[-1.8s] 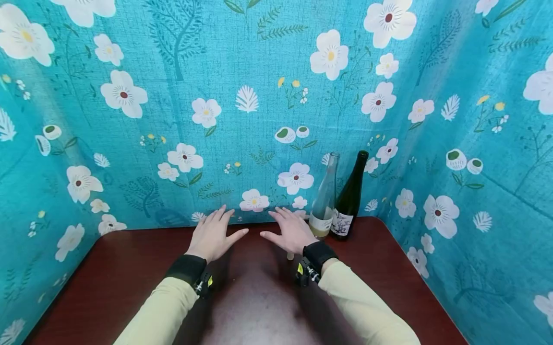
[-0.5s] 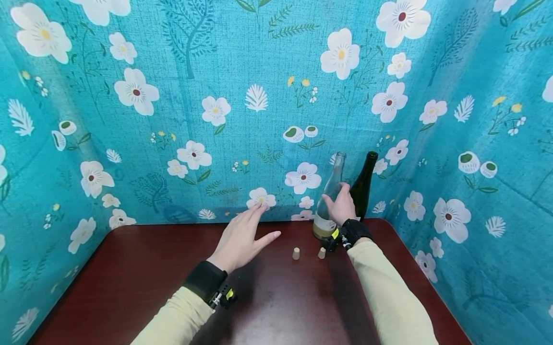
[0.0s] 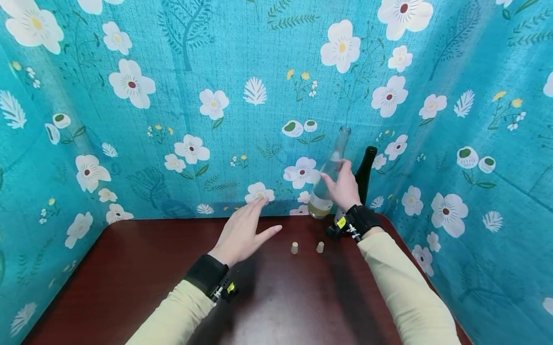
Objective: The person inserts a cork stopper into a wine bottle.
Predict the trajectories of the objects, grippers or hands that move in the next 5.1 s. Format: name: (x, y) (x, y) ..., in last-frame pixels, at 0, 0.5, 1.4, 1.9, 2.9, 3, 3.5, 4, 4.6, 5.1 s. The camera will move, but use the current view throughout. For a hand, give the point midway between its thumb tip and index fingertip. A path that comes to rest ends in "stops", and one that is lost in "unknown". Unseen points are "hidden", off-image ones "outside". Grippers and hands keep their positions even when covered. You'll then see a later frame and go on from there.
clear glass bottle: (329, 178) (291, 171) (259, 240) (255, 244) stops
tan cork stopper: (295, 247) (295, 247) hidden hidden (296, 245) (295, 246) (286, 218) (272, 173) (255, 180) (253, 188)
left hand: (268, 212) (273, 198) (257, 248) (253, 252) stops
right hand: (324, 168) (285, 163) (251, 236) (247, 239) (285, 247) (284, 248) (284, 228) (263, 176) (247, 181) (241, 197)

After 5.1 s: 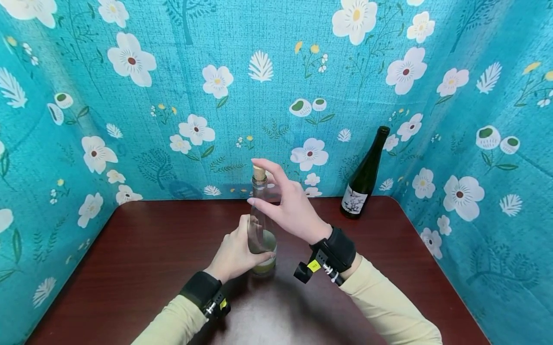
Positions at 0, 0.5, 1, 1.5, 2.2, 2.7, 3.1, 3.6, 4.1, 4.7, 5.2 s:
clear glass bottle: (261, 227) (261, 228) (261, 228) (262, 226) (235, 205) (185, 192) (176, 196) stops
dark green wine bottle: (364, 176) (364, 176) (364, 176) (364, 176) (364, 176) (364, 176) (364, 176) (364, 176) (364, 175) (363, 175) (342, 150)
tan cork stopper: (259, 172) (259, 173) (259, 171) (259, 171) (224, 150) (167, 135) (155, 140) stops
left hand: (259, 237) (258, 236) (258, 236) (259, 237) (233, 219) (184, 206) (174, 211) (171, 211) (176, 219) (213, 239) (235, 223)
right hand: (247, 182) (246, 182) (252, 183) (256, 235) (240, 243) (288, 232) (360, 197) (366, 179) (361, 170) (356, 172) (331, 156)

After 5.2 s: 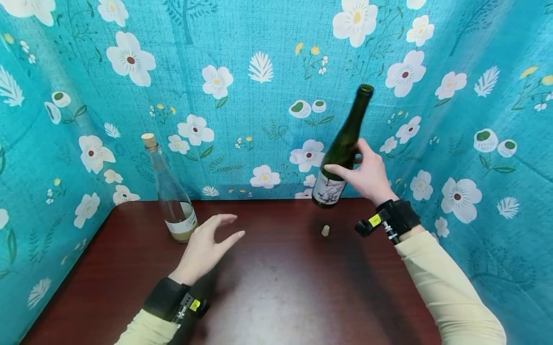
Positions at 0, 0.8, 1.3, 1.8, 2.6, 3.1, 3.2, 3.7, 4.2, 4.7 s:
dark green wine bottle: (342, 151) (278, 211) (275, 229) (275, 235) stops
tan cork stopper: (325, 230) (325, 230) (325, 230) (325, 230) (325, 230) (325, 230) (325, 230) (324, 229) (317, 211) (310, 191)
left hand: (234, 224) (273, 230) (272, 245) (272, 249) (273, 252) stops
right hand: (331, 157) (267, 222) (263, 235) (263, 239) (270, 241) (309, 220) (313, 222) (314, 230) (314, 219) (307, 188)

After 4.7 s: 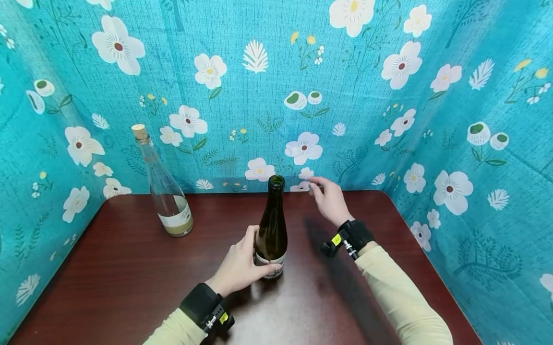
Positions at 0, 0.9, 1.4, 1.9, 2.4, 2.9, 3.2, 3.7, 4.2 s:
dark green wine bottle: (272, 229) (272, 229) (272, 230) (271, 230) (271, 231) (272, 230) (271, 229) (268, 226) (214, 219)
tan cork stopper: (305, 185) (289, 156) (278, 172) (275, 179) (276, 179) (277, 178) (277, 178) (274, 174) (200, 158)
left hand: (267, 248) (267, 248) (267, 247) (267, 248) (266, 248) (266, 248) (266, 248) (260, 243) (213, 235)
right hand: (302, 181) (285, 147) (272, 162) (266, 177) (260, 191) (264, 190) (263, 232) (261, 246) (230, 259)

